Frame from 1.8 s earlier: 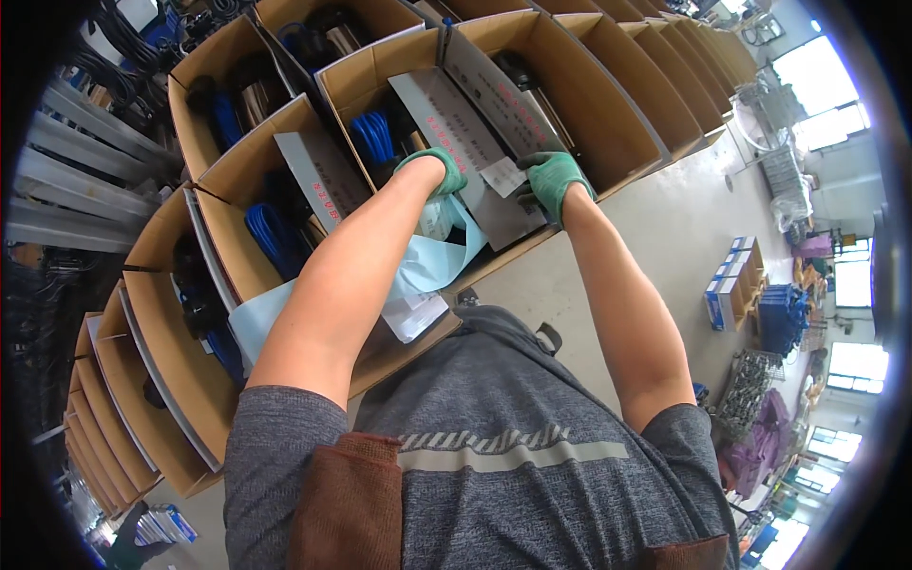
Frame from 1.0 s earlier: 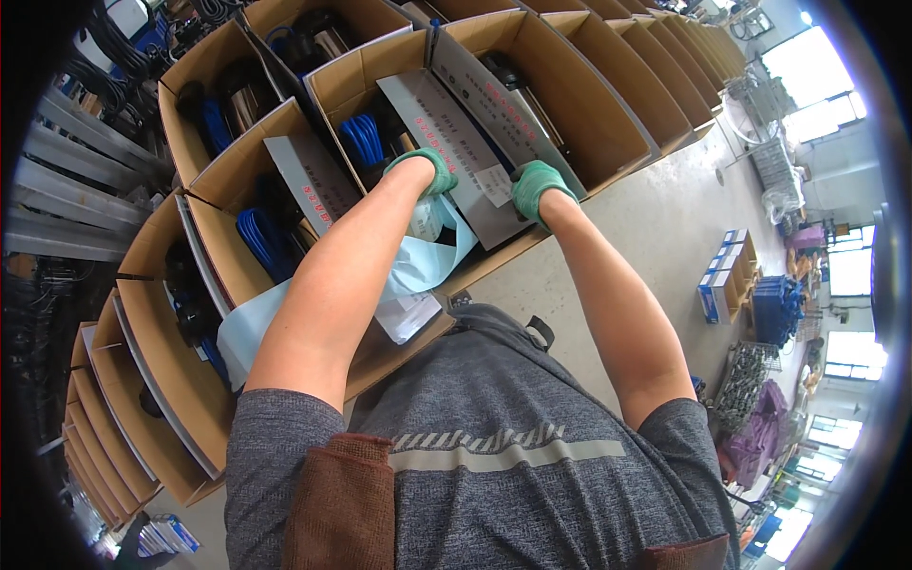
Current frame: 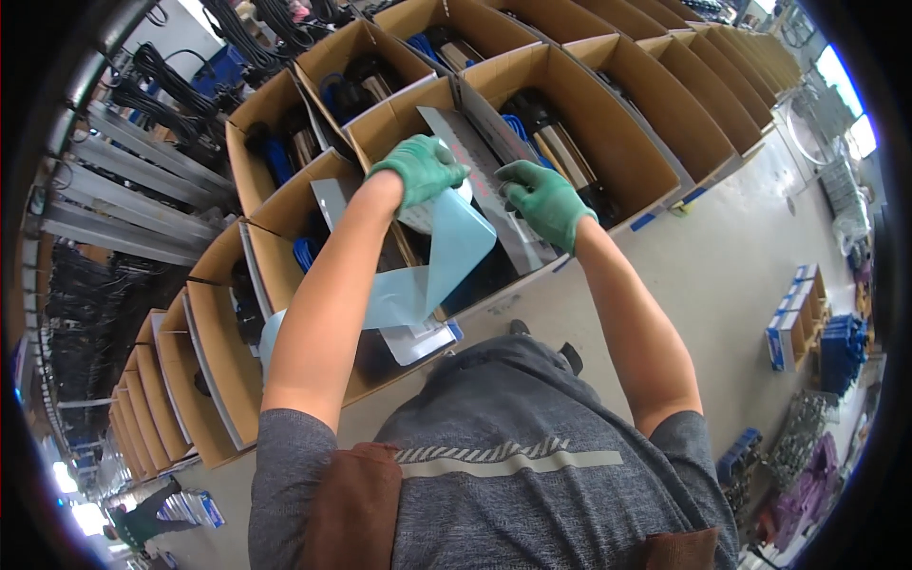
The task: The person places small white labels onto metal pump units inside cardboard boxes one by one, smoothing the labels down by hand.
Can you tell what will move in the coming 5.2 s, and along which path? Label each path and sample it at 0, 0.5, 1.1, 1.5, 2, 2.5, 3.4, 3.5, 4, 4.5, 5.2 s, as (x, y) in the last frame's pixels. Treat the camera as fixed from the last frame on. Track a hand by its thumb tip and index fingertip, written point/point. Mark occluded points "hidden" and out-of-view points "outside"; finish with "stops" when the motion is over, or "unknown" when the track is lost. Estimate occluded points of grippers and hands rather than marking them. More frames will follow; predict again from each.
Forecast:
label roll with light blue backing strip: (442, 211) (474, 155) (483, 179) (449, 169) (444, 144) (450, 128) (423, 143) (390, 135) (379, 102) (303, 163) (341, 167)
small white label: hidden (475, 182) (487, 204) (442, 194) (442, 161) (454, 147) (493, 129) (535, 110) (601, 141) (428, 33) (424, 94)
grey printed box flap: hidden hidden hidden hidden hidden hidden hidden hidden (413, 63) (377, 78) (391, 80)
left hand: (464, 174)/(450, 179) (471, 211)/(463, 146) (447, 160)/(461, 145) (412, 159)/(433, 139) (412, 126)/(432, 112) (418, 120)/(434, 106) (394, 115)/(409, 102) (371, 92)/(388, 90) (419, 68)/(384, 80) (391, 127)/(371, 132) (373, 142)/(387, 140)
right hand: (506, 189)/(497, 179) (499, 185)/(512, 106) (508, 194)/(500, 163) (486, 209)/(473, 192) (482, 158)/(473, 131) (487, 133)/(485, 109) (534, 153)/(544, 126) (565, 127)/(584, 95) (620, 154)/(621, 139) (455, 27)/(449, 38) (428, 91)/(434, 92)

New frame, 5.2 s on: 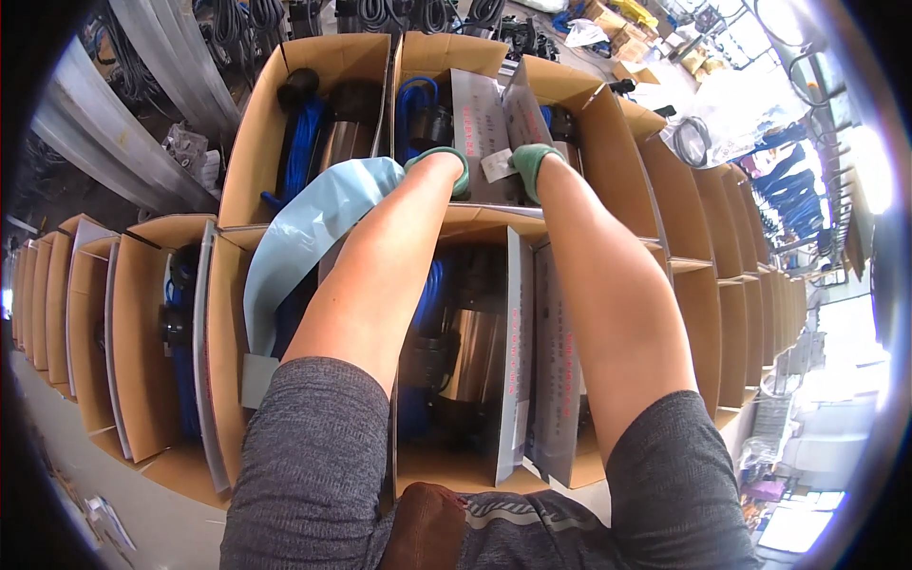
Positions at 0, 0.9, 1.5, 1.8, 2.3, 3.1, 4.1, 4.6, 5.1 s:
label roll with light blue backing strip: (363, 182) (366, 184) (355, 181) (453, 137) (661, 308) (637, 429) (563, 361) (540, 356) (545, 358)
small white label: hidden hidden hidden hidden (655, 325) (613, 472) (711, 410) (619, 380) (613, 386)
grey printed box flap: (480, 131) (482, 131) (476, 131) (522, 132) stops
grey printed box flap: hidden hidden hidden hidden hidden hidden (613, 356) (598, 347) (597, 344)
left hand: (414, 183)/(428, 187) (413, 183)/(427, 187) (420, 185)/(434, 182) (503, 124)/(476, 120) (669, 321)/(666, 221) (640, 432)/(633, 405) (606, 343)/(586, 339) (585, 346)/(563, 332) (586, 346)/(570, 332)
right hand: (504, 167)/(507, 169) (519, 177)/(525, 173) (507, 161)/(495, 151) (641, 199)/(633, 170) (664, 349)/(712, 250) (621, 466)/(641, 469) (718, 425)/(718, 416) (635, 387)/(625, 376) (630, 397)/(621, 384)

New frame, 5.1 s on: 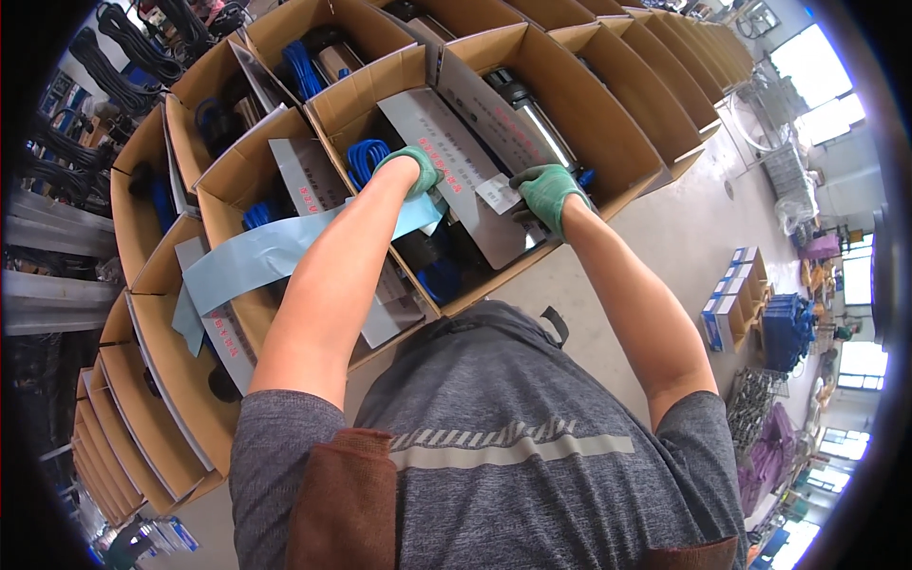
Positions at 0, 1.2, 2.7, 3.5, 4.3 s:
label roll with light blue backing strip: (420, 214) (416, 217) (398, 112) (405, 110) (412, 105)
small white label: hidden hidden (412, 152) (422, 155) (433, 136)
grey printed box flap: (459, 168) (457, 171) (499, 67) stops
left hand: (445, 177)/(431, 177) (443, 178)/(427, 186) (383, 123)/(387, 102) (368, 119)/(405, 113) (393, 94)/(409, 104)
right hand: (524, 192)/(507, 187) (524, 211)/(507, 206) (446, 152)/(422, 99) (450, 147)/(437, 112) (476, 155)/(476, 128)

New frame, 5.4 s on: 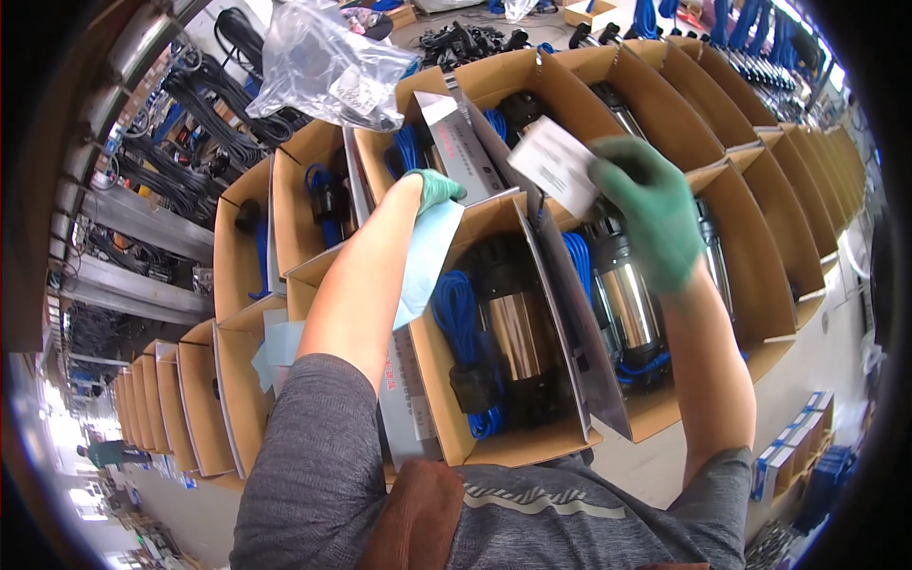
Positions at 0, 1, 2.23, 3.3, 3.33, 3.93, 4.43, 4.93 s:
label roll with light blue backing strip: (435, 235) (479, 251) (485, 247) (502, 186) (513, 207) (546, 364) (555, 380) (650, 322)
small white label: (554, 165) (496, 156) (504, 169) hidden hidden hidden hidden hidden
small white label: hidden hidden hidden hidden hidden (548, 394) (550, 429) (799, 330)
grey printed box flap: (459, 147) (464, 146) (464, 148) (481, 139) stops
left hand: (465, 191)/(455, 204) (471, 206)/(461, 209) (480, 210)/(464, 213) (507, 217)/(482, 160) (528, 247)/(488, 168) (520, 399)/(523, 315) (513, 369)/(549, 351) (710, 273)/(657, 288)
right hand: (599, 170)/(587, 158) (513, 157)/(517, 162) (504, 157)/(511, 146) (613, 237)/(613, 149) (603, 264)/(615, 149) (567, 385)/(567, 350) (578, 425)/(580, 425) (813, 349)/(818, 333)

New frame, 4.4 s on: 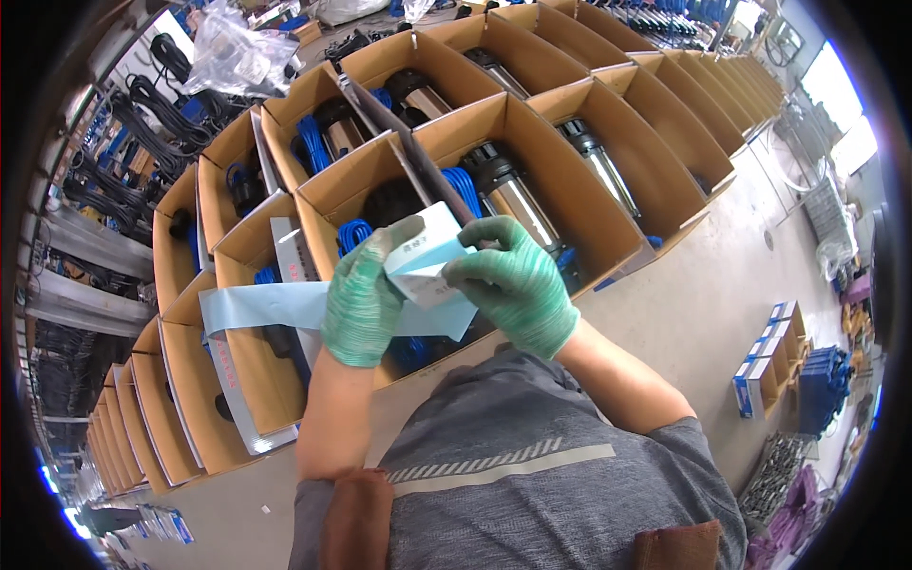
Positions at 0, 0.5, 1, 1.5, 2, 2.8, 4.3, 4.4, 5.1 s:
label roll with light blue backing strip: (425, 245) (518, 195) (522, 216) (483, 239) (484, 258) (501, 263) (488, 262) (486, 262) (480, 217)
small white label: (428, 285) (686, 168) (688, 183) (647, 178) (565, 211) (574, 230) (568, 240) (577, 247) (583, 231)
grey printed box flap: hidden hidden (571, 195) (538, 209) (532, 210) (541, 211) (536, 211) (535, 211) (543, 201)
left hand: (378, 232)/(415, 224) (561, 139)/(521, 172) (560, 161)/(531, 196) (521, 202)/(507, 205) (515, 214)/(506, 218) (518, 218)/(513, 214) (520, 215)/(505, 212) (519, 215)/(505, 215) (520, 188)/(501, 197)
right hand: (459, 282)/(451, 270) (710, 182)/(711, 169) (703, 192)/(700, 180) (673, 184)/(671, 168) (589, 220)/(577, 211) (594, 241)/(591, 229) (583, 240)/(581, 244) (568, 232)/(567, 235) (581, 164)/(563, 160)

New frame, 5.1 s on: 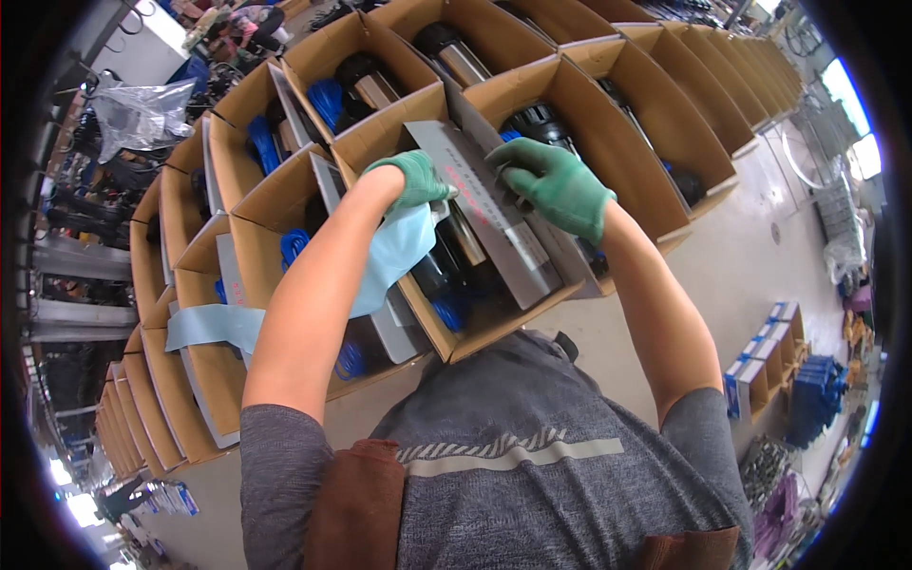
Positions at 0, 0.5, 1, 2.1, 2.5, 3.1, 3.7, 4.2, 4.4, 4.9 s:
label roll with light blue backing strip: (409, 231) (415, 150) (415, 175) (340, 127) (376, 109) (367, 168) (313, 321) stops
small white label: hidden (410, 162) (415, 196) (549, 133) (606, 156) (374, 53) (418, 86) (418, 93) stops
grey printed box flap: hidden hidden hidden hidden (415, 73) (387, 97) (392, 80) stops
left hand: (454, 197)/(436, 205) (413, 176)/(385, 106) (381, 171)/(404, 157) (375, 53)/(350, 81) (425, 70)/(386, 84) (384, 141)/(378, 143) (375, 158)/(371, 162) (380, 159)/(375, 163) (385, 157)/(379, 162) (395, 152)/(387, 160)
right hand: (513, 177)/(493, 171) (452, 177)/(448, 99) (448, 185)/(428, 151) (587, 156)/(595, 133) (629, 173)/(627, 150) (389, 47)/(388, 55) (422, 81)/(432, 85) (425, 84)/(438, 80) (426, 89)/(438, 81) (397, 92)/(404, 97)

